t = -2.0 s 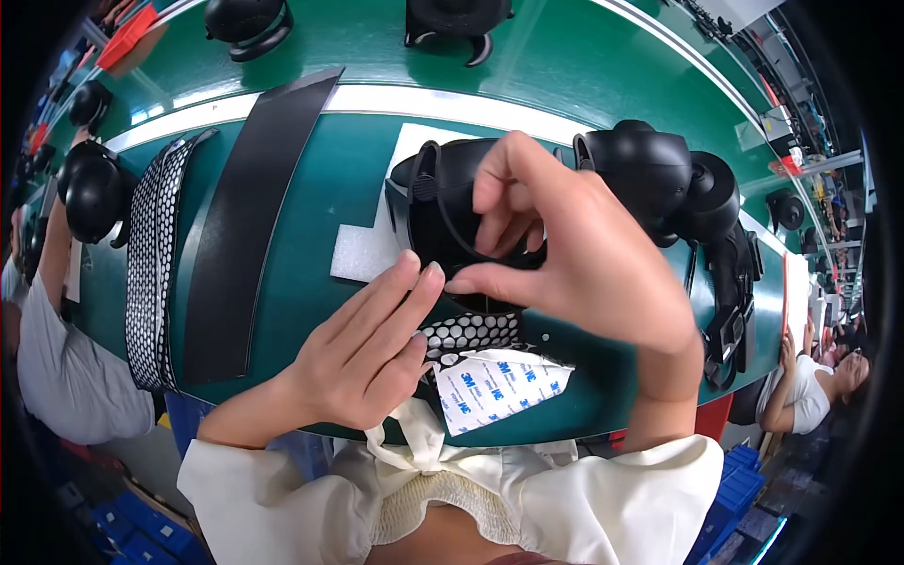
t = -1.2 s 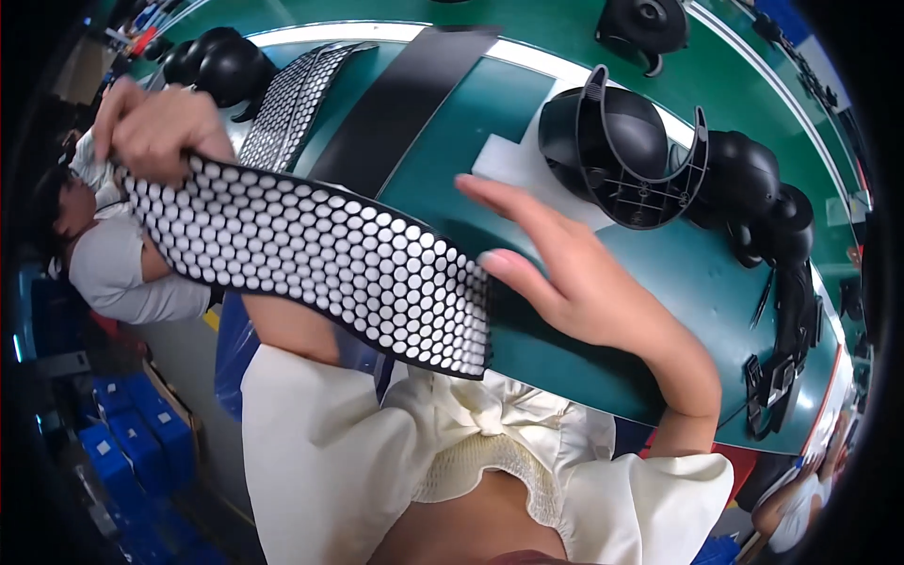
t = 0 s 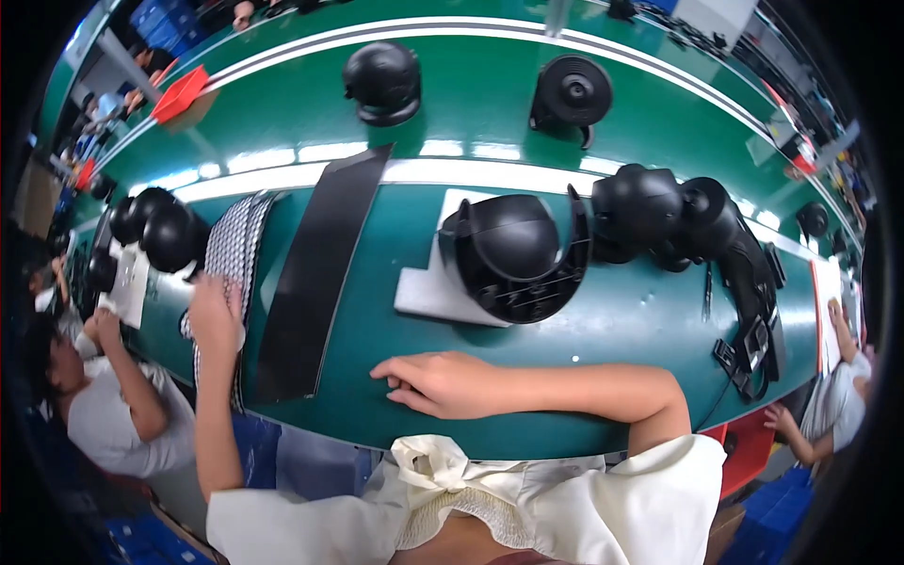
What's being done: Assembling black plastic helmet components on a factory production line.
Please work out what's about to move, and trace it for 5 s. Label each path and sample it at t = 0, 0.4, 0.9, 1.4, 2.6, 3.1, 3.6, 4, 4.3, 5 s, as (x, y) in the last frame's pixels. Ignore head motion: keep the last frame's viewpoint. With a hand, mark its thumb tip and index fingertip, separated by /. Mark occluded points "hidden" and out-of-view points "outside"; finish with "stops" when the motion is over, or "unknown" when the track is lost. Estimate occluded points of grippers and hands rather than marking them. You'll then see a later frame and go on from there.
white-dotted perforated backing sheet: (230, 268) (226, 305) stops
black adhesive pad sheet: (318, 268) (333, 265) (313, 315) (342, 361) (426, 402) (442, 410) (477, 397) (446, 389) (484, 388) (503, 382)
small round black rubber pad: hidden hidden hidden hidden (432, 377) hidden hidden hidden hidden (544, 273)
left hand: (252, 279)/(239, 260) (309, 330)/(273, 299) (298, 356)/(284, 297) (299, 416)/(198, 316) (429, 402)/(400, 374) (419, 380)/(430, 360) (430, 388)/(445, 368) (442, 369)/(441, 350) (478, 387)/(484, 374) (496, 391)/(501, 378)
right hand: (404, 390)/(392, 369) (509, 363)/(502, 359) (363, 301)/(351, 296) (294, 379)/(322, 356) (460, 378)/(450, 357) (480, 404)/(446, 374) (506, 410)/(475, 369) (558, 331)/(579, 292) (569, 302)/(581, 259) (554, 299)/(549, 268)

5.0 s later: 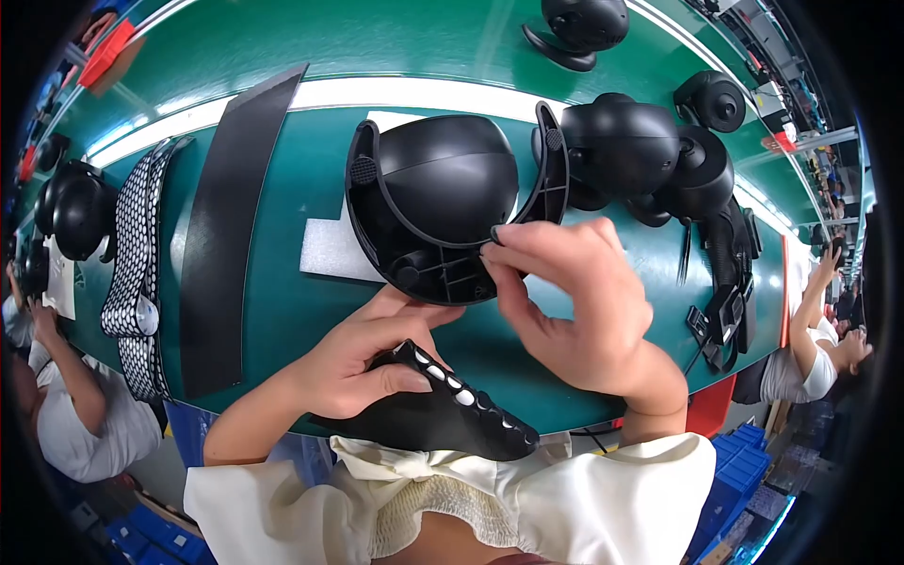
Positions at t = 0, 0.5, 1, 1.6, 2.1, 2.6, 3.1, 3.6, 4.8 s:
black adhesive pad sheet: (438, 414) (450, 418) (443, 419) (429, 391) (444, 380) (450, 395) (442, 388) (439, 424) (453, 394)
black round plastic housing with curved base: (452, 202) (453, 201) (449, 201) (427, 200) (448, 205) stops
black round plastic housing with curved base: (581, 27) (581, 27) (581, 27) (581, 27) (668, 65) (743, 295) (681, 269) (691, 264) (691, 264)
small round black rubber pad: (497, 233) (484, 252) (480, 255) hidden hidden hidden hidden (470, 278) (472, 264)
left hand: (433, 393)/(439, 373) (436, 399)/(446, 374) (429, 395)/(450, 373) (395, 353)/(394, 345) (417, 350)/(426, 337) (422, 383)/(422, 342) (412, 380)/(412, 334) (429, 404)/(436, 379) (431, 382)/(424, 357)
right hand: (511, 268)/(507, 230) (520, 297)/(511, 287) (516, 301)/(503, 287) (573, 230)/(571, 180) (681, 39)/(696, 52) (777, 353)/(782, 256) (703, 276)/(746, 232) (505, 418)/(513, 392) (546, 260)/(550, 248)

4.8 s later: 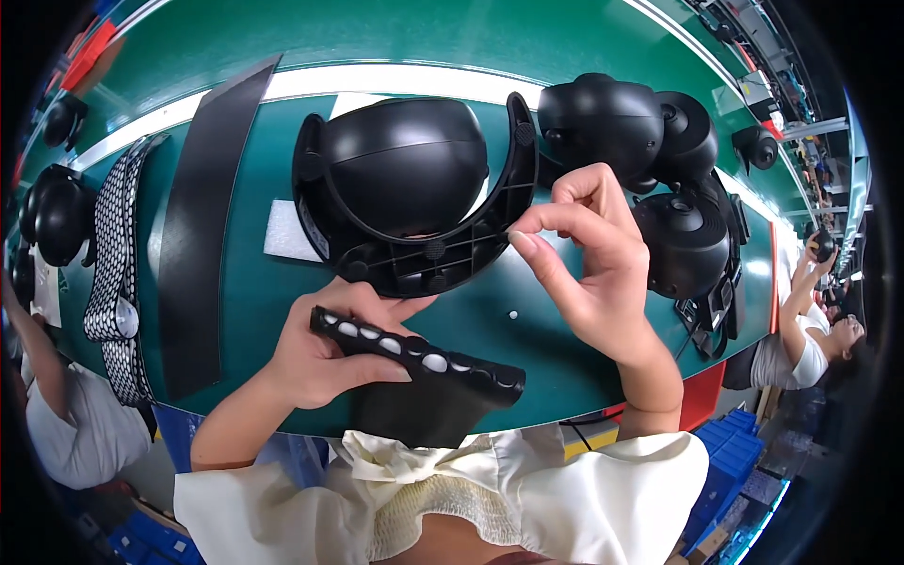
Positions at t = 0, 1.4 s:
black adhesive pad sheet: (427, 388) (379, 365)
black round plastic housing with curved base: (410, 191) outside
left hand: (404, 377)/(394, 350) (343, 346)/(322, 322)
right hand: (520, 244)/(524, 232) (392, 24)/(416, 26)

